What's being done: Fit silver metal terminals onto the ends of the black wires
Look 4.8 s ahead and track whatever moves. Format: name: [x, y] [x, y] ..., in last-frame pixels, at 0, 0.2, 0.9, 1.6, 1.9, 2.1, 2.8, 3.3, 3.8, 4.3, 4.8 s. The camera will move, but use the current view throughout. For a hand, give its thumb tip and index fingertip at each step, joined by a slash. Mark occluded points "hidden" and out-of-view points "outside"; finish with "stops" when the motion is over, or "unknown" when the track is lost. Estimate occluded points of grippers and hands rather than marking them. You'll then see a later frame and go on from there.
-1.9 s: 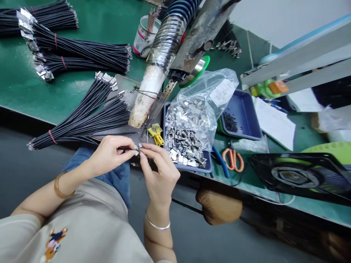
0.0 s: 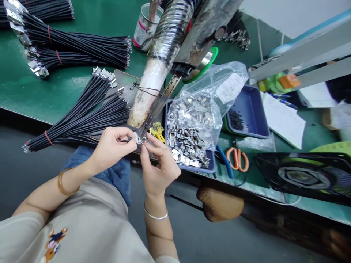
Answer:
black wire: [123, 140] [123, 139] [122, 145] [122, 146] [122, 146] [122, 145] [122, 144] [124, 141] [123, 141] [125, 143] [121, 150]
silver metal terminal: [140, 141] [139, 141] [140, 146] [141, 146] [140, 144] [139, 143] [140, 142] [141, 140] [142, 140] [143, 140] [144, 152]
left hand: [137, 143]/[137, 146] [137, 140]/[138, 145] [136, 147]/[135, 154] [135, 150]/[135, 154] [136, 148]/[137, 151] [136, 146]/[135, 150] [136, 144]/[135, 148] [137, 143]/[140, 145] [137, 143]/[138, 145] [136, 144]/[140, 145] [136, 153]/[136, 159]
right hand: [142, 147]/[142, 147] [141, 146]/[142, 146] [147, 149]/[145, 151] [170, 159]/[177, 155] [144, 149]/[144, 151] [144, 149]/[142, 150] [143, 149]/[143, 151] [144, 145]/[143, 149] [143, 146]/[143, 150] [142, 146]/[142, 149] [143, 156]/[142, 158]

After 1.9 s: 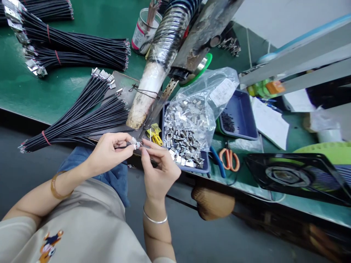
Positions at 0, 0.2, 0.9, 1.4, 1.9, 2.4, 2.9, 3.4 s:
black wire: [121, 147] [121, 146] [121, 145] [123, 141] [122, 142] [124, 144] [120, 150] [117, 156]
silver metal terminal: [138, 145] [138, 143] [139, 143] [139, 141] [140, 140] [141, 141] [143, 152] [140, 153]
left hand: [135, 148]/[135, 152] [135, 147]/[134, 151] [135, 145]/[133, 149] [136, 144]/[139, 146] [136, 143]/[136, 145] [134, 144]/[138, 146] [135, 154]/[135, 160] [130, 158]/[133, 163]
right hand: [143, 150]/[142, 151] [142, 150]/[141, 151] [141, 149]/[141, 152] [142, 146]/[141, 149] [142, 147]/[142, 150] [140, 147]/[141, 150] [142, 156]/[141, 158] [139, 158]/[140, 155]

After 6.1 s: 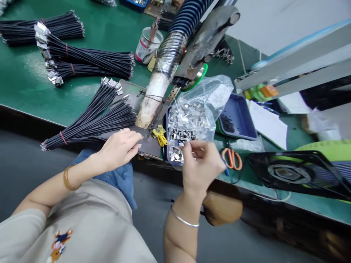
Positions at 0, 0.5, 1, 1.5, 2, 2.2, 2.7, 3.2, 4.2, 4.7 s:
black wire: [104, 140] [135, 148] [130, 147] [133, 153] [130, 148] [130, 146] [132, 143] [134, 141] [134, 139] [134, 143]
silver metal terminal: [185, 144] [159, 148] [146, 146] [148, 148] [145, 146] [151, 145] [153, 143] [149, 143] [149, 139] [151, 142]
left hand: [137, 142]/[137, 144] [141, 148]/[142, 154] [143, 149]/[144, 154] [142, 151]/[142, 158] [145, 155]/[142, 157] [146, 152]/[146, 153] [144, 146]/[144, 151] [145, 145]/[147, 148] [145, 141]/[146, 144] [145, 144]/[145, 149]
right hand: [186, 143]/[186, 148] [160, 151]/[160, 154] [149, 150]/[147, 151] [152, 154]/[147, 152] [147, 154]/[144, 153] [156, 153]/[153, 150] [158, 152]/[158, 153] [149, 150]/[151, 150] [149, 143]/[151, 145] [182, 155]/[192, 151]

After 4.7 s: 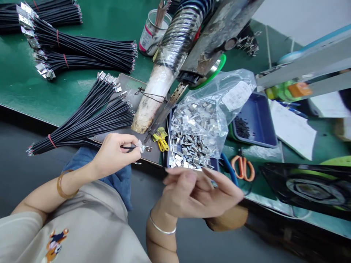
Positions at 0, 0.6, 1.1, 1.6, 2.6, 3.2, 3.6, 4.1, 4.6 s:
black wire: [128, 148] [128, 145] [128, 142] [128, 146] [125, 151] [127, 144] [127, 147] [127, 147] [121, 164]
silver metal terminal: [146, 148] [145, 146] [144, 144] [146, 148] [144, 152] [143, 144] [143, 147] [143, 148] [135, 166]
left hand: [139, 150]/[140, 155] [139, 149]/[141, 153] [142, 147]/[144, 151] [139, 151]/[137, 156] [141, 154]/[138, 158] [141, 149]/[141, 150] [141, 150]/[138, 153] [141, 151]/[138, 155] [133, 168]/[135, 171]
right hand: [181, 168]/[193, 165] [145, 151]/[146, 155] [146, 150]/[146, 154] [147, 156]/[146, 158] [147, 159]/[148, 161] [144, 151]/[145, 155] [147, 154]/[147, 158] [146, 157]/[147, 163] [181, 171]/[184, 170]

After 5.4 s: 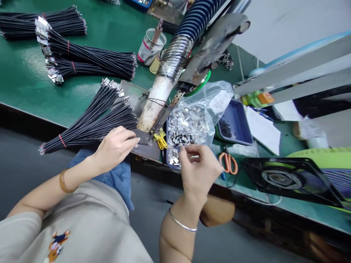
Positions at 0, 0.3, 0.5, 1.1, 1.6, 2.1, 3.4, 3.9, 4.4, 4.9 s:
black wire: [100, 143] [137, 153] [133, 150] [131, 150] [133, 153] [133, 150] [134, 142] [135, 142] [134, 144] [132, 148]
silver metal terminal: [180, 148] [164, 151] [149, 148] [155, 147] [155, 150] [156, 151] [148, 142] [150, 143] [150, 144] [151, 149]
left hand: [135, 142]/[137, 143] [144, 153]/[147, 156] [143, 152]/[145, 156] [146, 153]/[145, 152] [147, 156]/[143, 157] [145, 153]/[143, 157] [147, 144]/[145, 148] [147, 145]/[149, 148] [146, 147]/[148, 150] [148, 150]/[145, 156]
right hand: [183, 148]/[184, 154] [165, 154]/[166, 157] [152, 153]/[150, 154] [159, 155]/[154, 153] [161, 155]/[160, 159] [158, 159]/[162, 160] [149, 151]/[150, 152] stops

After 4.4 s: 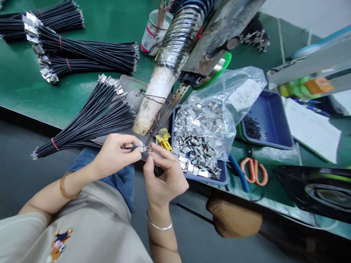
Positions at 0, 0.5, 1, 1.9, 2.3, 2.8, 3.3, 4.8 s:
black wire: [128, 148] [126, 152] [125, 162] [128, 147] [127, 148] [130, 163] hidden hidden
silver metal terminal: [146, 148] [147, 154] [143, 161] [144, 147] [144, 148] [145, 167] hidden hidden
left hand: [141, 152]/[144, 155] [143, 156]/[140, 161] [135, 163]/[140, 169] [141, 147]/[141, 152] [139, 148]/[138, 154] [136, 164]/[139, 170] [126, 131]/[130, 131] [138, 158]/[140, 164]
right hand: [147, 155]/[147, 158] [147, 157]/[146, 159] [148, 157]/[150, 161] [146, 152]/[146, 154] [144, 155]/[144, 160] [194, 185]/[192, 185] [184, 150]/[184, 157] [145, 159]/[143, 160]

